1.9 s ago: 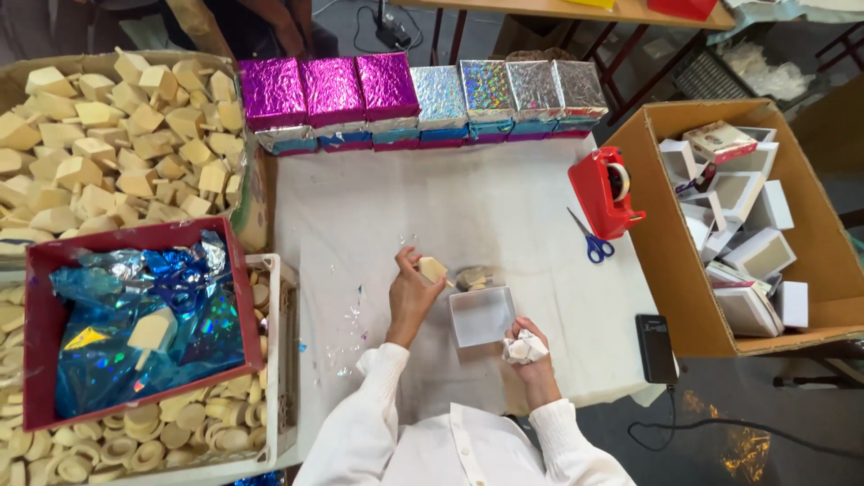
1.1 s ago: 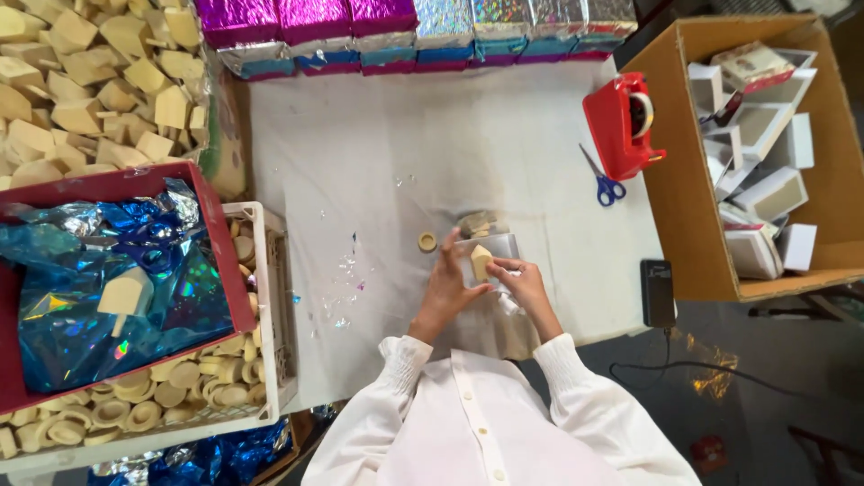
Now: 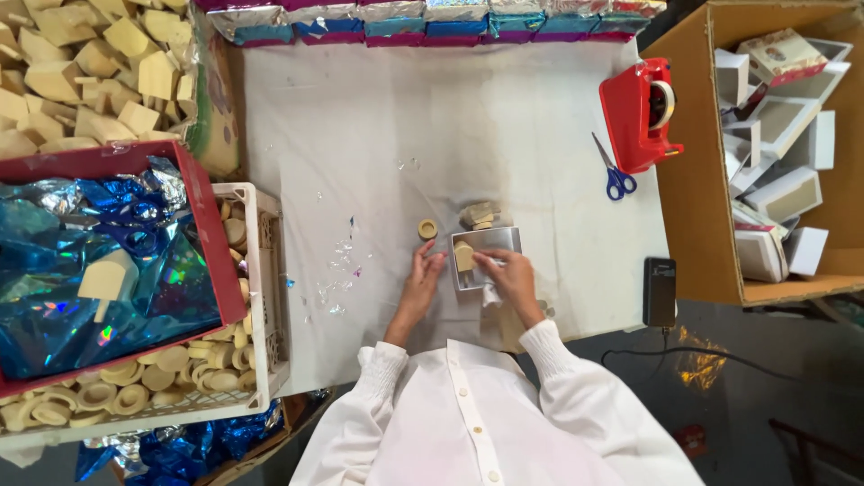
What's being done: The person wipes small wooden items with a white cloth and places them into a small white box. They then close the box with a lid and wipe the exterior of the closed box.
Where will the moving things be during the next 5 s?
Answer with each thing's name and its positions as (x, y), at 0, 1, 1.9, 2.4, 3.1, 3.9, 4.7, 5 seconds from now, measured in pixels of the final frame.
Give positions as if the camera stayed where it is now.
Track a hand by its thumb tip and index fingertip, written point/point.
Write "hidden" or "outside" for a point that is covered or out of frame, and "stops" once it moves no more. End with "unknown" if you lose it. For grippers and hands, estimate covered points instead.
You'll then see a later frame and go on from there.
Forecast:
crumpled white cloth: (493, 292) (542, 287) (500, 245) (504, 251) (503, 256) (552, 269) (558, 296) (551, 284)
wooden spinning top: (477, 215) (474, 207) (485, 260) (489, 262) (476, 266) (502, 267) (504, 252) (502, 251)
left hand: (437, 257)/(430, 242) (474, 224)/(478, 194) (497, 277)/(484, 239) (495, 280)/(478, 242) (468, 249)/(463, 246) (489, 265)/(486, 260) (512, 239)/(500, 236) (496, 260)/(500, 240)
right hand: (477, 256)/(482, 257) (558, 261)/(548, 262) (502, 245)/(498, 240) (523, 248)/(513, 238) (495, 258)/(507, 242) (560, 254)/(546, 259) (557, 279)/(552, 291) (552, 269)/(546, 285)

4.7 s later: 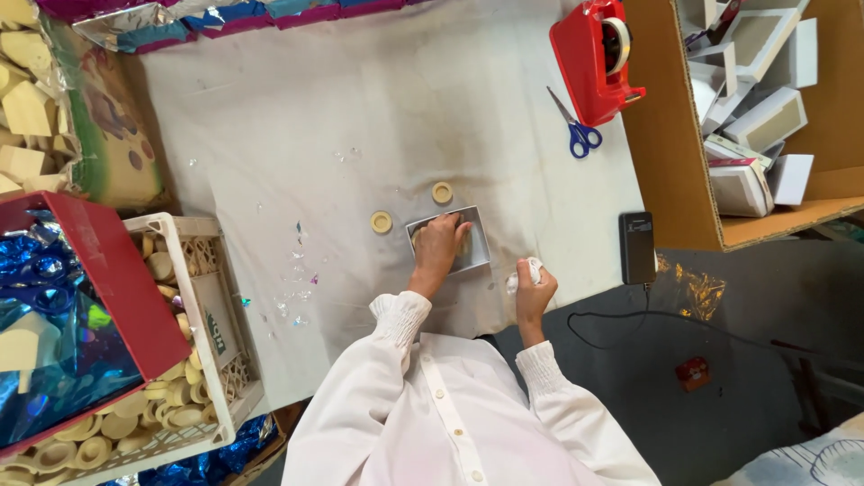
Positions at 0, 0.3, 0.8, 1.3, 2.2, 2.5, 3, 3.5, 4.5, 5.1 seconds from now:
crumpled white cloth: (525, 275) (516, 264) (491, 267) (487, 265) (475, 264) (475, 262) (479, 204) (440, 187) (461, 227) (451, 248)
round wooden cap: (381, 221) (381, 221) (381, 221) (381, 221) (381, 221) (381, 221) (381, 221) (373, 219) (371, 240) (371, 240)
round wooden cap: (441, 193) (441, 193) (441, 193) (441, 193) (441, 193) (441, 193) (441, 193) (433, 183) (443, 226) (445, 245)
left hand: (470, 223)/(458, 220) (454, 248)/(456, 226) (459, 252)/(456, 227) (469, 254)/(461, 227) (431, 273)/(420, 236) (425, 268)/(419, 238) (365, 247)/(358, 234) (379, 236)/(364, 213) (380, 251)/(362, 236) (380, 250)/(361, 235)
right hand: (522, 258)/(518, 271) (515, 249)/(512, 266) (487, 251)/(485, 248) (484, 248)/(485, 250) (469, 255)/(466, 235) (468, 250)/(468, 235) (463, 199)/(470, 194) (422, 193)/(445, 186) (440, 231)/(456, 220) (440, 255)/(455, 242)

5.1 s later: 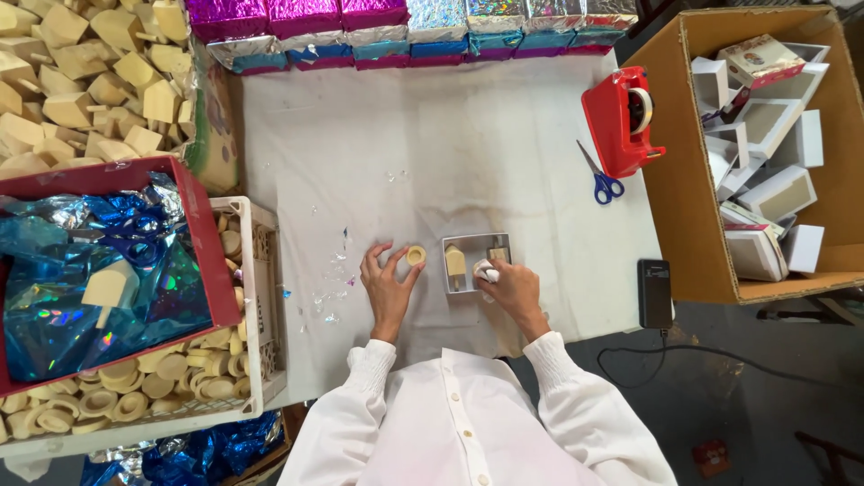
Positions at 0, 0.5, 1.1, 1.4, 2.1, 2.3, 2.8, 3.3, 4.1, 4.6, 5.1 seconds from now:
crumpled white cloth: (486, 273) (482, 269) (479, 265) (496, 265) (517, 268) (522, 270) (520, 289) (516, 288) (518, 303) (518, 302) (486, 290)
round wooden cap: (416, 255) (414, 253) (415, 253) (427, 251) (421, 259) (452, 256) (468, 257) (469, 249) stops
left hand: (423, 266)/(408, 250) (421, 265)/(406, 250) (423, 264)/(408, 249) (432, 263)/(416, 248) (439, 271)/(420, 258) (465, 269)/(450, 254) (481, 268)/(472, 251) (481, 263)/(472, 244) (485, 259)/(473, 243) (477, 261)/(466, 247) (405, 292)/(403, 280)
right hand: (476, 278)/(490, 267) (475, 278)/(480, 260) (473, 275)/(479, 257) (478, 268)/(486, 256) (503, 261)/(510, 258) (510, 261)/(517, 261) (505, 281)/(512, 284) (503, 286)/(511, 285) (503, 295)/(510, 296) (504, 296)/(510, 295) (486, 296)/(475, 267)

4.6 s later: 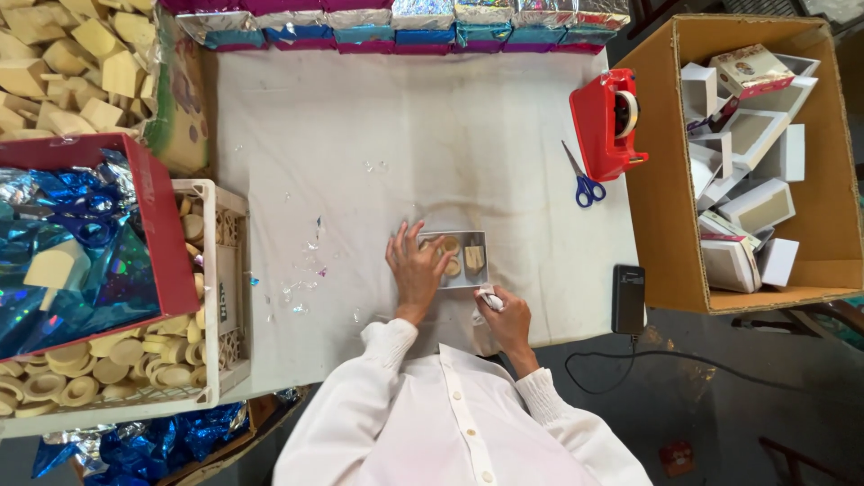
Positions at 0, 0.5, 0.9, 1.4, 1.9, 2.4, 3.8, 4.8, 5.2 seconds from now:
crumpled white cloth: (489, 300) (456, 286) (465, 281) (465, 271) (476, 265) (464, 295) (496, 302) (516, 274) (497, 274)
wooden spinning top: (429, 256) (429, 256) (429, 256) (423, 250) (428, 246) hidden (507, 244) stops
wooden spinning top: (474, 257) (474, 257) (474, 257) (465, 253) (472, 251) (498, 256) stops
round wooden cap: (450, 244) (480, 243) stops
left hand: (450, 257)/(440, 242) (374, 284)/(373, 272) (365, 302)/(365, 290) (433, 267)/(431, 249) (436, 261)/(437, 243) (457, 263)/(456, 245) (465, 315)/(473, 311) (488, 258)/(491, 255) (470, 262)/(470, 255)
right hand: (475, 294)/(482, 292) (458, 292)/(448, 263) (459, 286)/(457, 259) (458, 272)/(459, 242) (466, 266)/(475, 238) (463, 304)/(459, 266) (482, 348)/(518, 296) (793, 324)/(788, 313) (661, 277)/(667, 266)

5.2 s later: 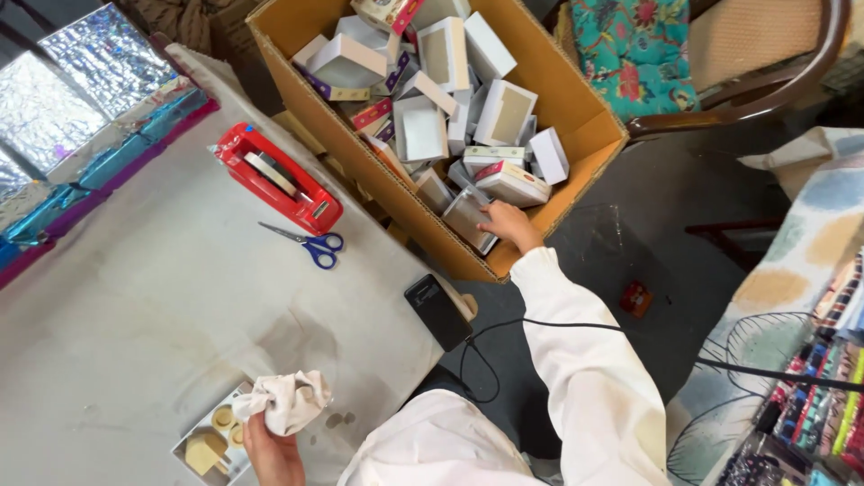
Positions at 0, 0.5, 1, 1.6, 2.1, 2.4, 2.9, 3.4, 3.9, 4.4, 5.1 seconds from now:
crumpled white cloth: (286, 400) (281, 410) (279, 412) (276, 409) (275, 400) (301, 380) (313, 371) stops
cream and purple patterned lid: (493, 158) (493, 158) (489, 174) (492, 180) (489, 168) (487, 168) (486, 170) (487, 168) (468, 173) (473, 175) (484, 150)
left hand: (256, 404)/(261, 387) (250, 416)/(254, 396) (246, 420)/(250, 402) (243, 413)/(247, 397) (245, 406)/(252, 389) (294, 379)/(271, 367) (592, 422)/(605, 397) (433, 281)/(436, 271) (521, 320)/(527, 300) (424, 292)/(430, 261) (412, 287)/(394, 259)
right hand: (479, 227)/(480, 210) (507, 155)/(509, 147) (498, 176)/(506, 162) (503, 184)/(502, 170) (471, 176)/(472, 178) (469, 176)/(471, 180) (474, 181)/(478, 182) (478, 188)/(481, 186) (484, 189)/(482, 180) (487, 188)/(487, 173) (503, 167)/(507, 157)

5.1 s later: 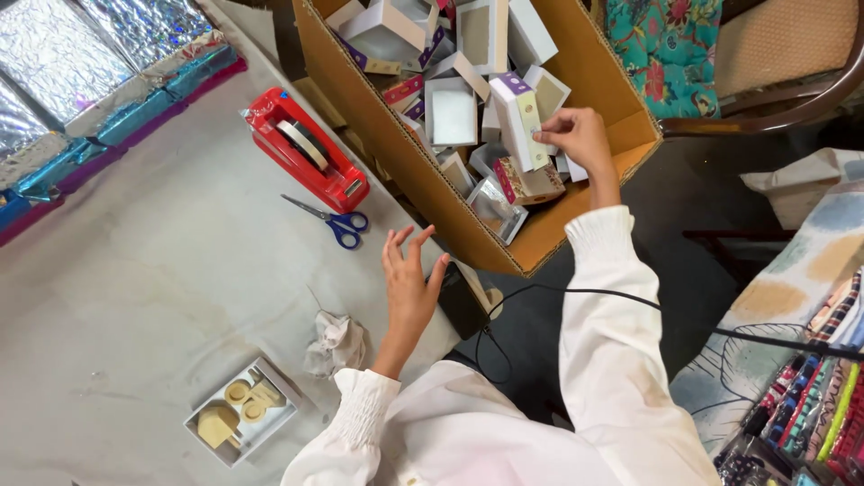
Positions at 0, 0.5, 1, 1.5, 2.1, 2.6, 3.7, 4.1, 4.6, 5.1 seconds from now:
cream and purple patterned lid: (520, 121) (539, 105) (572, 97) (626, 170) (563, 415) (350, 409) (270, 380) (267, 377) (259, 386) (258, 367)
left hand: (443, 257)/(426, 228) (449, 263)/(444, 242) (406, 283)/(403, 264) (319, 366)/(321, 347) (260, 420)/(264, 399) (244, 455)/(247, 433) (264, 420)/(253, 403) (265, 416)/(250, 404) (250, 410)/(210, 399) (262, 371)/(227, 355)
right hand: (537, 141)/(541, 131) (560, 121)/(564, 118) (597, 111)/(600, 104) (639, 211)/(636, 205) (581, 388)/(569, 387) (396, 430)/(385, 414) (295, 418)/(282, 415) (291, 379)/(287, 349) (278, 376)/(275, 333) (262, 373)/(247, 340)

